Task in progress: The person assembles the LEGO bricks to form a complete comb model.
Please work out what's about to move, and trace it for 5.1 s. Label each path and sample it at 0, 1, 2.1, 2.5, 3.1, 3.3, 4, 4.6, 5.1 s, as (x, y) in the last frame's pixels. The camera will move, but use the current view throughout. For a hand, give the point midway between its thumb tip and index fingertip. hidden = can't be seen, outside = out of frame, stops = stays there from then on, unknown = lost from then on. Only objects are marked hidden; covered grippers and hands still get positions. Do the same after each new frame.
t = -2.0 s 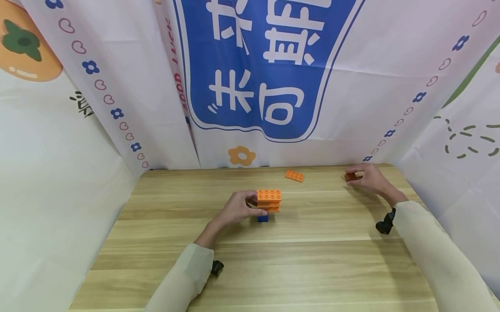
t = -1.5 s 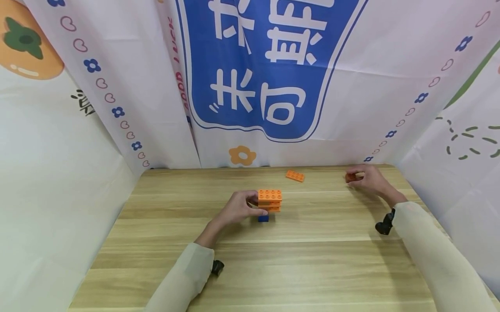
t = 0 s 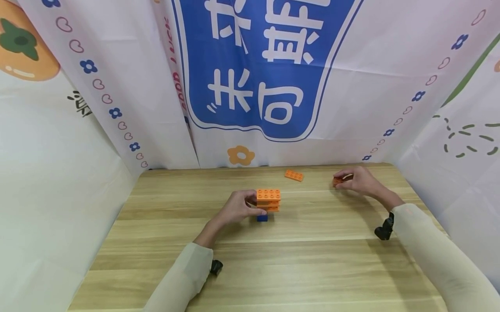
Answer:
brown square LEGO brick: (337, 182) (322, 182) (299, 187) (292, 188) (279, 189) (275, 190) (267, 189) (263, 189) (263, 190)
right hand: (328, 182) (312, 183) (289, 189) (282, 190) (269, 191) (265, 192) (257, 192) stops

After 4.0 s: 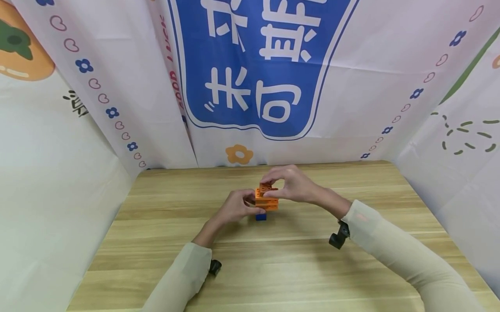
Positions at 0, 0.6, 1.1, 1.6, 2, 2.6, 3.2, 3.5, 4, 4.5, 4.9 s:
right hand: (255, 191) (252, 192) (252, 189) (251, 190) (251, 190) (262, 183) (274, 175) (278, 174) (283, 174) stops

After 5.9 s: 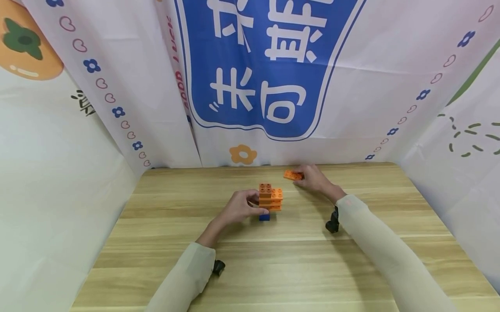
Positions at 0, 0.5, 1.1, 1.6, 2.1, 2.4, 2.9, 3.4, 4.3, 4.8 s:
flat orange LEGO plate: (294, 175) (293, 178) (293, 180) (291, 178) (288, 175) (286, 176) (281, 177) (277, 182) (272, 186) (272, 186)
right hand: (286, 177) (285, 179) (286, 181) (284, 180) (281, 177) (279, 177) (275, 179) (270, 184) (264, 188) (260, 187)

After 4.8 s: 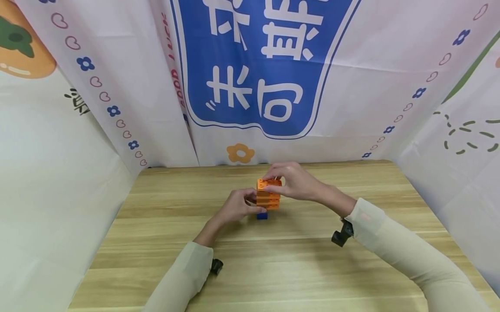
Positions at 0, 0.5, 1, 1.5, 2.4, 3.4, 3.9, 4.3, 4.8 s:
brown square LEGO brick: (263, 192) (262, 193) (262, 193) (262, 194) (263, 194) (262, 194) (261, 191) (261, 186) (263, 174)
flat orange LEGO plate: (269, 185) (269, 185) (269, 185) (269, 186) (268, 186) (268, 186) (268, 183) (266, 178) (269, 168)
left hand: (258, 205) (257, 206) (258, 206) (258, 206) (258, 205) (258, 205) (259, 202) (257, 198) (257, 190)
right hand: (257, 186) (255, 186) (255, 187) (256, 187) (255, 187) (265, 190) (266, 190) (264, 184) (266, 176)

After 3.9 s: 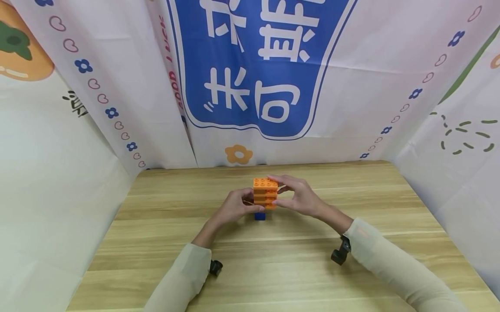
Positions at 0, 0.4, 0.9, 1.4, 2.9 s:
orange and brown LEGO comb assembly with blue handle: (263, 203) (262, 201) (263, 195) (263, 189) (259, 184)
brown square LEGO brick: (259, 192) (259, 187) (261, 175) (261, 167) (256, 166)
flat orange LEGO plate: (266, 184) (264, 179) (267, 169) (265, 162) (260, 161)
left hand: (257, 203) (256, 199) (255, 191) (252, 184) (251, 179)
right hand: (264, 191) (262, 185) (264, 177) (264, 169) (258, 169)

